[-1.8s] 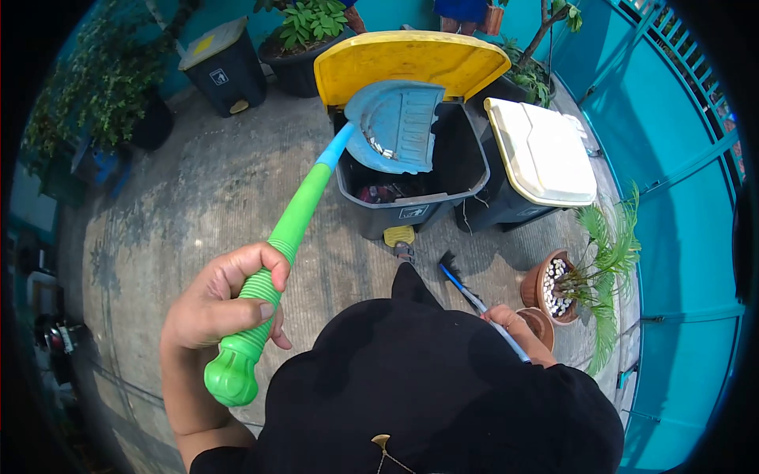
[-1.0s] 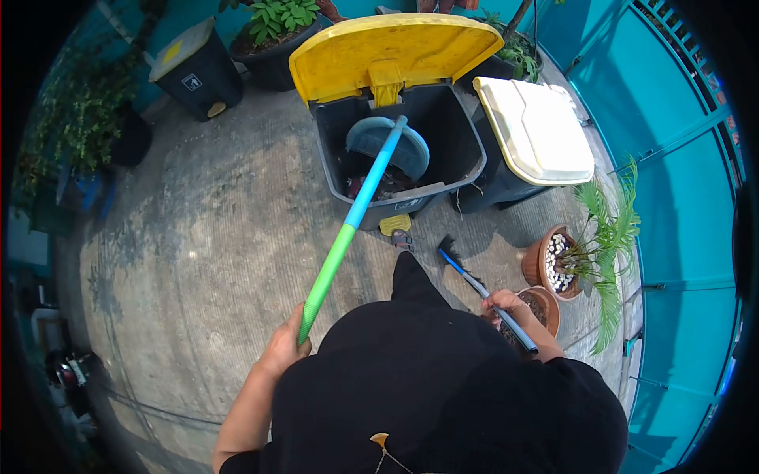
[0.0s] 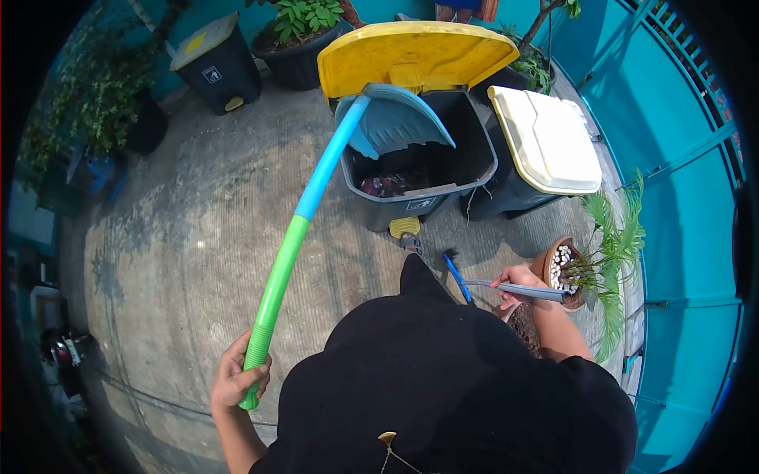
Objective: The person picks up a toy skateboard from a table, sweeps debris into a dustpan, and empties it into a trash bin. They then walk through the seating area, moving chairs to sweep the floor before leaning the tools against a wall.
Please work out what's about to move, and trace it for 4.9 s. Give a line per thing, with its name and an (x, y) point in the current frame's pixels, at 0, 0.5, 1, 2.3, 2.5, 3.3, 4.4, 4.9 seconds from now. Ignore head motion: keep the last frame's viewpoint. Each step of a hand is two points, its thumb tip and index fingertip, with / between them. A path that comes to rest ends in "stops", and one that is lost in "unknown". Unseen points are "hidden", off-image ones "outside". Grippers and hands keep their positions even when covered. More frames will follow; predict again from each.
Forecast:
blue dustpan with green handle: (374, 124) (235, 172) (232, 241) (296, 221) (302, 204) (266, 236) (210, 314) (186, 383)
blue broom with black bristles: (484, 284) (452, 263) (300, 295) (334, 232) (331, 225) (308, 255) (253, 302) (222, 302)
piece of pale string: (477, 199) (477, 199) (477, 199) hidden hidden (482, 92) hidden hidden
left hand: (267, 369)/(262, 328) outside/(227, 436) (256, 333)/(258, 319) (282, 244)/(275, 242) (279, 236)/(272, 235) (249, 268)/(244, 269) (241, 289)/(239, 295) (206, 417)/(204, 416)
right hand: (502, 273)/(494, 282) (447, 242)/(446, 265) (295, 280)/(305, 295) (480, 197)/(504, 184) (471, 197)/(487, 189) (478, 128)/(484, 136) (248, 291)/(262, 304) (205, 280)/(214, 285)

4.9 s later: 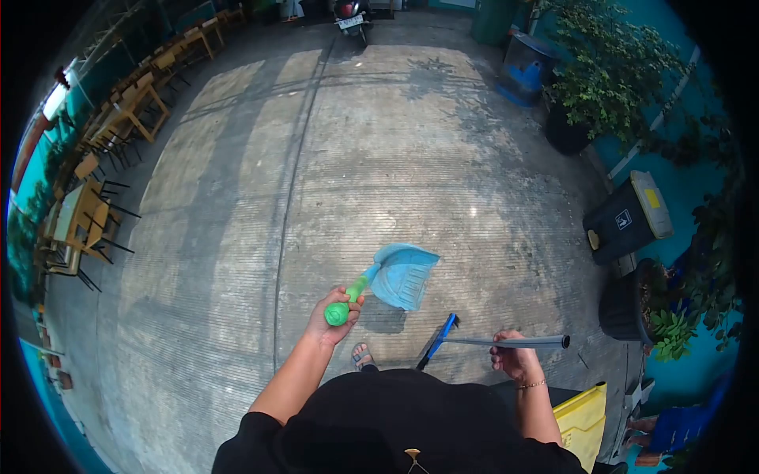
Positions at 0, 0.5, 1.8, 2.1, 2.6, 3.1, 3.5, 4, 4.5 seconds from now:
blue dustpan with green handle: (391, 276) (281, 193) (258, 76) (253, 75) (227, 63) (219, 47) (208, 46) (213, 37) (208, 33)
blue broom with black bristles: (480, 342) (456, 212) (355, 63) (313, 45) (286, 40) (272, 30) (249, 28) (252, 26) (240, 23)
left hand: (348, 296)/(345, 287) (261, 201)/(261, 204) (231, 79)/(233, 82) (224, 77)/(226, 81) (213, 62)/(214, 63) (203, 51)/(203, 51) (200, 48)/(199, 49) (200, 38)/(201, 39) (200, 35)/(200, 35)
right hand: (504, 328)/(497, 337) (467, 217)/(466, 214) (362, 74)/(365, 75) (326, 47)/(328, 47) (294, 41)/(296, 42) (278, 32)/(279, 31) (256, 29)/(257, 29) (256, 25)/(257, 26) (245, 22)/(246, 21)

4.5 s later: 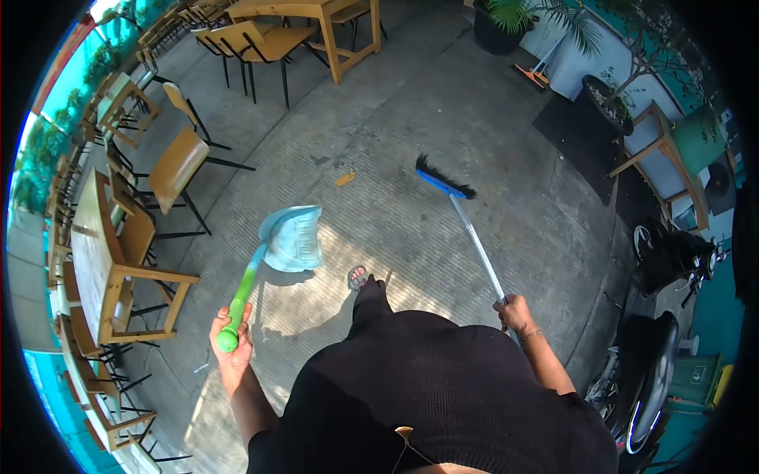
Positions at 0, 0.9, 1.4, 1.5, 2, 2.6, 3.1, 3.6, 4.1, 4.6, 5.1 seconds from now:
blue dustpan with green handle: (280, 243) (260, 55) (246, 59) (250, 63) (271, 117) (300, 180) (302, 181) (336, 129) (378, 102) (377, 103) (356, 126)
blue broom with black bristles: (472, 235) (380, 66) (362, 66) (365, 69) (392, 82) (354, 144) (368, 154) (444, 81) (450, 86) (435, 79) (415, 57)
dry orange leaf: (344, 179) (344, 179) (344, 179) (344, 179) (344, 179) (328, 198) (328, 203) (349, 177) (375, 165) (375, 166) (353, 165)
left hand: (224, 315)/(225, 307) (224, 67)/(226, 66) (226, 71)/(226, 70) (227, 76)/(227, 75) (249, 135)/(248, 135) (263, 204)/(270, 203) (272, 202)/(284, 204) (307, 153)/(318, 159) (356, 108)/(364, 116) (360, 110)/(364, 121) (363, 171)/(369, 176)
right hand: (496, 303)/(500, 309) (419, 82)/(425, 83) (387, 80)/(392, 82) (393, 82)/(398, 83) (422, 88)/(422, 88) (421, 131)/(412, 132) (426, 148)/(419, 147) (480, 94)/(475, 93) (491, 89)/(486, 92) (471, 85)/(466, 87) (465, 51)/(452, 54)

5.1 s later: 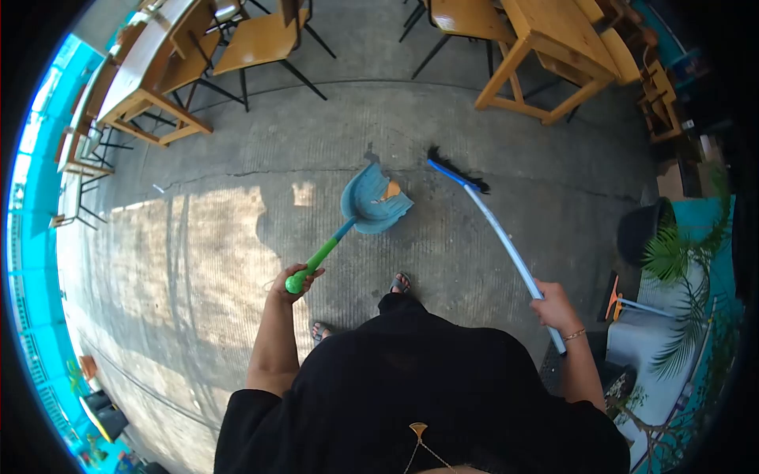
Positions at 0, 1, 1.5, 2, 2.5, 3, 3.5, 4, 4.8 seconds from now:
blue dustpan with green handle: (366, 206) (164, 329) (136, 354) (113, 316) (111, 286) (108, 285) (108, 294) (98, 325) (93, 370)
blue broom with black bristles: (496, 228) (187, 271) (119, 274) (111, 223) (105, 231) (106, 229) (90, 266) (76, 308) (70, 331)
dry orange leaf: (391, 190) (195, 278) (158, 329) (143, 291) (149, 269) (149, 269) (149, 274) (131, 293) (117, 358)
short white plastic straw: (159, 188) (159, 188) (159, 188) (159, 188) (150, 232) hidden hidden hidden hidden
left hand: (303, 262)/(315, 263) (194, 400)/(202, 389) (166, 402)/(168, 392) (121, 357)/(129, 352) (110, 310)/(118, 308) (104, 301)/(112, 301) (109, 319)/(115, 315) (110, 357)/(113, 350) (102, 390)/(103, 384)
right hand: (534, 302)/(528, 279) (215, 289)/(215, 281) (127, 271)/(130, 264) (118, 228)/(120, 226) (104, 223)/(109, 221) (109, 225)/(112, 222) (85, 254)/(89, 251) (70, 299)/(73, 295) (66, 320)/(68, 319)

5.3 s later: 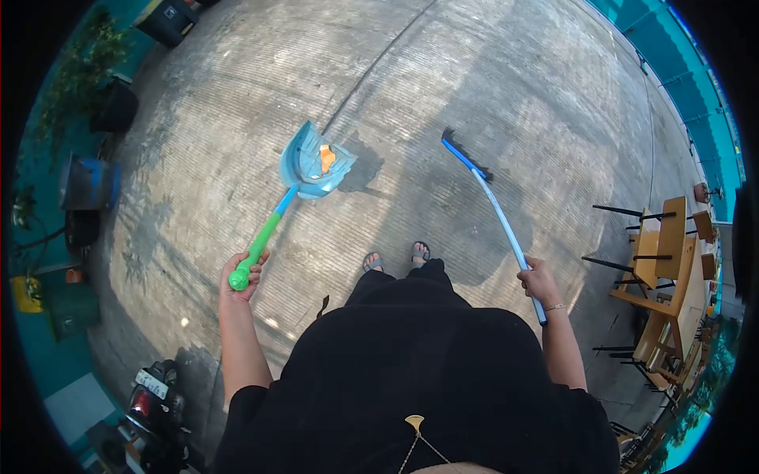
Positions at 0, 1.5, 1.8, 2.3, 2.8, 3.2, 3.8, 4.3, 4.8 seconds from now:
blue dustpan with green handle: (308, 169) (323, 149) (331, 114) (313, 145) (309, 137) (307, 134) (314, 93) (322, 34) outside
blue broom with black bristles: (498, 210) (424, 114) (435, 56) (406, 70) (400, 97) (384, 82) (409, 67) (431, 28) (428, 9)
dry orange leaf: (326, 158) (333, 143) (340, 108) (322, 140) (317, 130) (315, 127) (325, 85) (330, 27) outside
long white plastic straw: hidden hidden (346, 52) (346, 52) (300, 78) (314, 105) (308, 52) (323, 43) (310, 20)
left hand: (246, 250)/(262, 248) (262, 208)/(279, 214) (268, 174)/(285, 181) (270, 178)/(284, 185) (268, 175)/(281, 180) (271, 151)/(282, 158) (280, 126)/(293, 130) (288, 73)/(302, 73) (276, 11)/(287, 17)
right hand: (521, 271)/(519, 256) (504, 140)/(489, 132) (498, 69)/(486, 67) (453, 78)/(449, 78) (483, 107)/(466, 100) (429, 98)/(427, 97) (491, 85)/(474, 77) (508, 51)/(495, 43) (463, 23)/(462, 19)

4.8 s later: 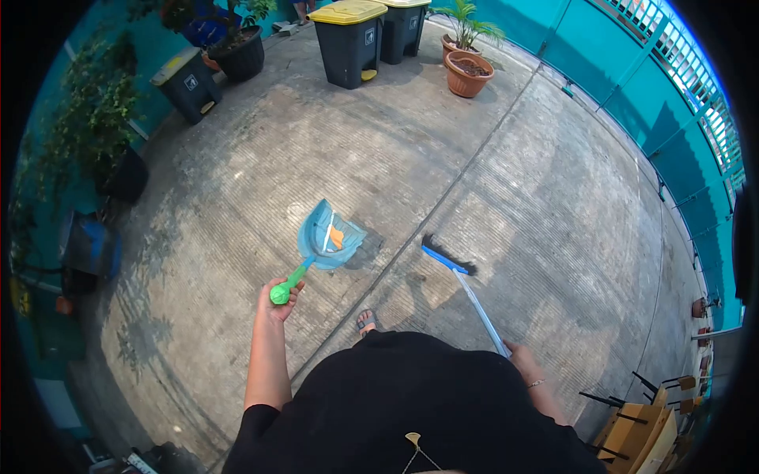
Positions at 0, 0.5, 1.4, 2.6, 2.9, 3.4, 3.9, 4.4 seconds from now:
blue dustpan with green handle: (324, 243) (349, 132) (390, 5) outside outside outside outside outside
blue broom with black bristles: (476, 303) (497, 190) (436, 31) outside outside outside outside outside
dry orange leaf: (336, 237) (359, 130) (396, 3) outside outside outside outside outside
long white plastic straw: (328, 231) (344, 151) (396, 27) hidden hidden hidden hidden hidden
left hand: (281, 275)/(297, 275) (303, 145)/(308, 147) (374, 13)/(374, 14) outside outside outside (366, 1)/(368, 4) outside
right hand: (506, 356)/(508, 335) (527, 209)/(519, 211) (424, 24)/(427, 30) outside outside/(389, 0) outside stops

